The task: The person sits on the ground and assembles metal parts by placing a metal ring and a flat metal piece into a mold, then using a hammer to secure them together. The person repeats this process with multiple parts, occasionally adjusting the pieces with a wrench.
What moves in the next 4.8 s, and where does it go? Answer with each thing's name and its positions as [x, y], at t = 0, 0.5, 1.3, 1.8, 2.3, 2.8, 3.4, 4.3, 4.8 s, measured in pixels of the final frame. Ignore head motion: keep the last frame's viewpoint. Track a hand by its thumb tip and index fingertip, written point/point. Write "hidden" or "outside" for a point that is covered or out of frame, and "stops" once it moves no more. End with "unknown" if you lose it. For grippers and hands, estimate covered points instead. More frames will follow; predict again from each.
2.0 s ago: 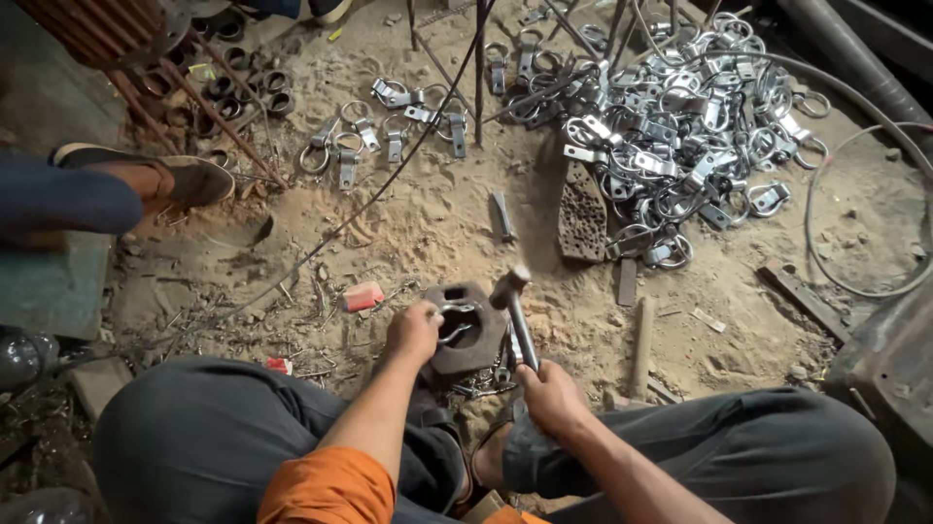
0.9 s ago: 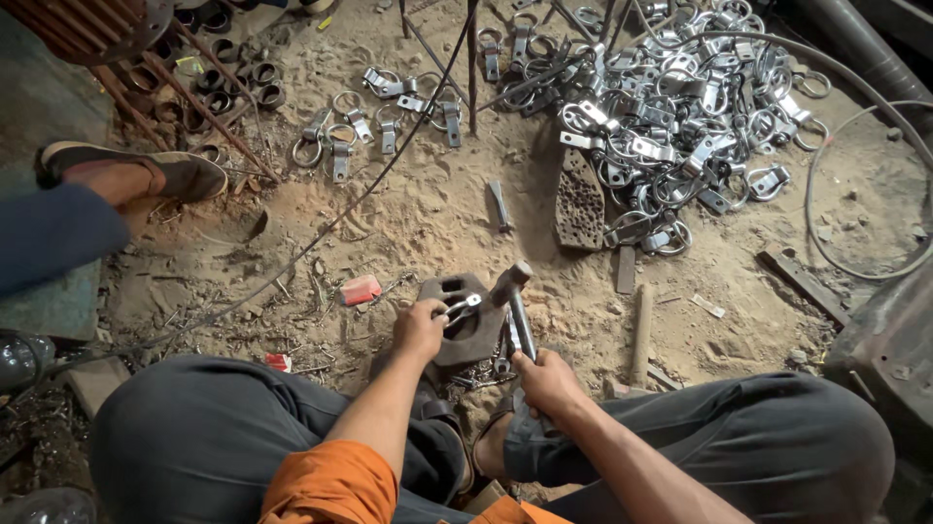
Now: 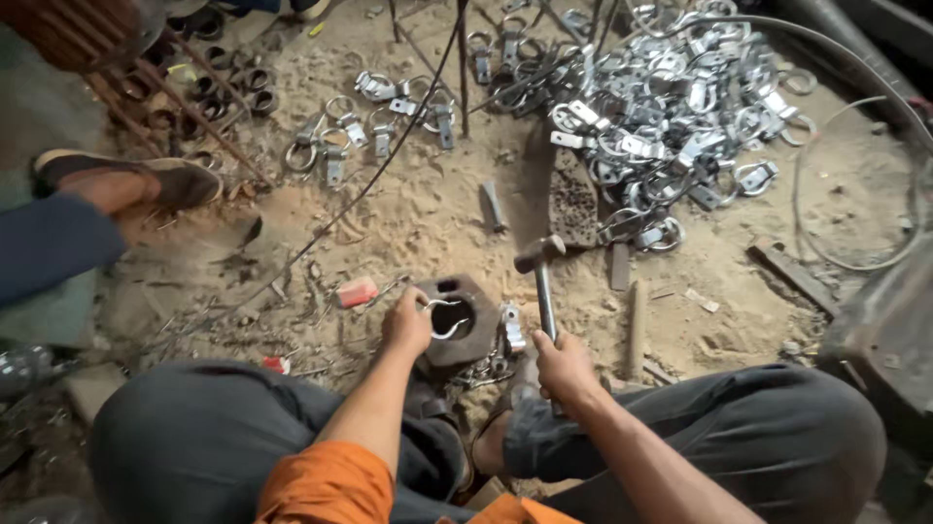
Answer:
small hammer with metal handle: [545, 295] [547, 302] [587, 320] stops
U-shaped metal ring: [445, 319] [444, 295] [444, 277] [447, 281] [462, 304] [475, 315] [472, 330] [478, 331] [475, 305]
flat metal bracket with hole and looped end: [513, 327] [513, 327] [515, 327] [515, 307] [528, 215] [515, 238] [510, 254] [518, 262] [559, 297]
left hand: [437, 300]/[432, 292] [432, 272]/[437, 259] [438, 268]/[449, 274] [424, 256]/[440, 278] [438, 254]/[435, 301] [458, 275]/[454, 321] [458, 280]/[468, 313] [460, 286]/[468, 310] [461, 267]/[480, 295]
right hand: [533, 329]/[540, 353] [529, 328]/[531, 336] [503, 350]/[524, 338] [506, 313]/[519, 318] [525, 250]/[517, 226] [516, 262]/[506, 250] [514, 274]/[507, 274] [508, 279]/[500, 280] [534, 301]/[543, 307]

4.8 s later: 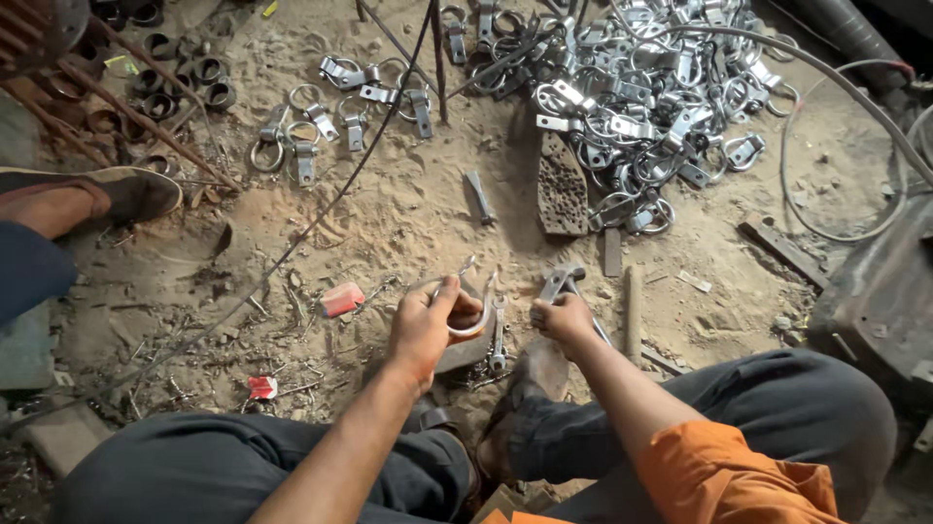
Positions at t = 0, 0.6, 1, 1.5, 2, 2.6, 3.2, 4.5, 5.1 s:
small hammer with metal handle: [595, 323] [595, 323] [595, 323] [576, 302] [564, 278] [507, 318] [518, 291] [540, 291] [533, 299]
U-shaped metal ring: [469, 307] [466, 304] [473, 291] [461, 290] [449, 305] [449, 312] [451, 311] [482, 276] [481, 285]
flat metal bracket with hole and looped end: [553, 287] [491, 279] [502, 271] [525, 288] stops
left hand: [452, 268]/[475, 296] [443, 272]/[466, 293] [445, 270]/[470, 283] [445, 270]/[463, 275] [466, 297]/[460, 298] [453, 311]/[448, 302] [459, 308]/[453, 308] [510, 267]/[505, 246] [493, 283]/[493, 281]
right hand: [526, 292]/[536, 297] [494, 270]/[481, 269] [516, 254]/[502, 258] [566, 301]/[597, 301] [550, 271]/[552, 298] [503, 326]/[499, 349] [515, 303]/[503, 327] [527, 303]/[525, 322] [522, 306]/[511, 321]

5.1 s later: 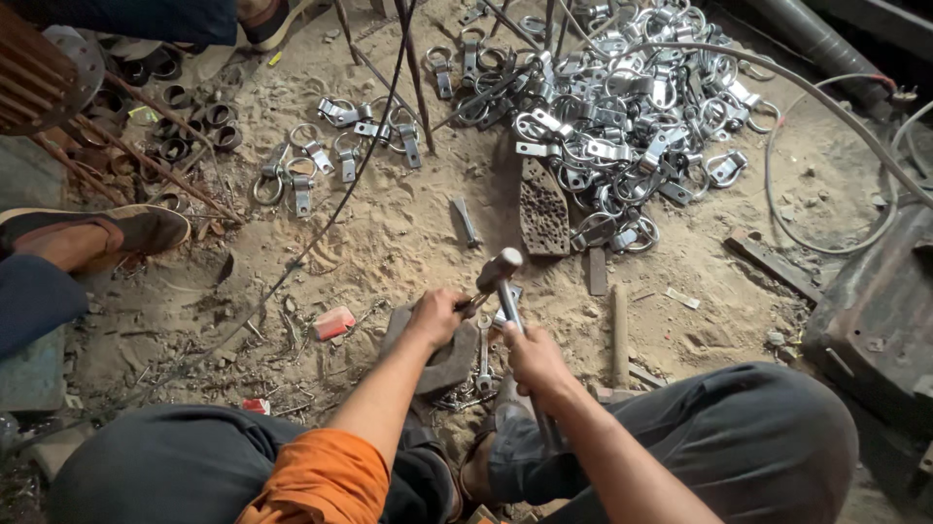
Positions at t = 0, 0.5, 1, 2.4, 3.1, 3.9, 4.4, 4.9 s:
small hammer with metal handle: [515, 317] [521, 312] [530, 291] [570, 330] [571, 341] stops
U-shaped metal ring: [469, 306] [466, 302] [464, 296] [400, 265] [377, 294] [414, 313] [426, 334] [436, 368]
flat metal bracket with hole and looped end: [504, 309] [504, 309] [504, 309] [504, 309] [496, 302] [499, 230] [455, 279] [431, 321]
left hand: [481, 304]/[481, 302] [489, 300]/[480, 296] [478, 294]/[472, 294] [397, 301]/[391, 278] [350, 278]/[363, 295] [374, 284]/[396, 309] [396, 287]/[433, 302] [441, 308]/[456, 339]
right hand: [509, 326]/[501, 341] [524, 312]/[524, 339] [538, 301]/[529, 323] [577, 343]/[581, 334] [494, 332]/[498, 304] [527, 246]/[535, 218] [497, 322]/[484, 271] [497, 346]/[459, 267]

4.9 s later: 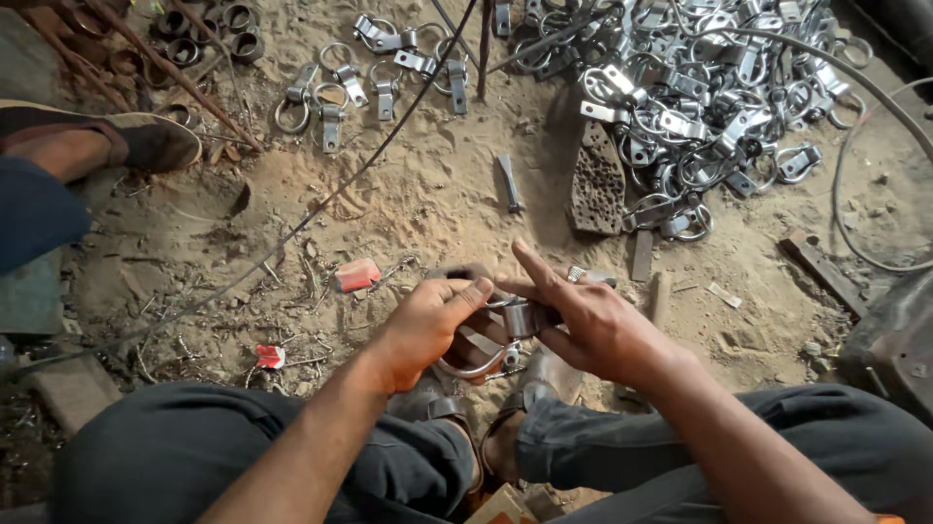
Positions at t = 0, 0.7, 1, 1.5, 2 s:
U-shaped metal ring: [475, 344] [478, 354] [479, 332] [433, 288] [445, 293]
flat metal bracket with hole and looped end: [525, 317] [519, 325] [530, 278] [426, 210] [436, 209]
left hand: [489, 282]/[498, 315] [516, 339]/[510, 335] [498, 295]/[495, 315] [401, 234]/[414, 247] [415, 238]/[427, 238]
right hand: [541, 329]/[517, 240] [518, 338]/[505, 260] [532, 298]/[549, 208] [524, 321]/[519, 307] [517, 320]/[521, 314]

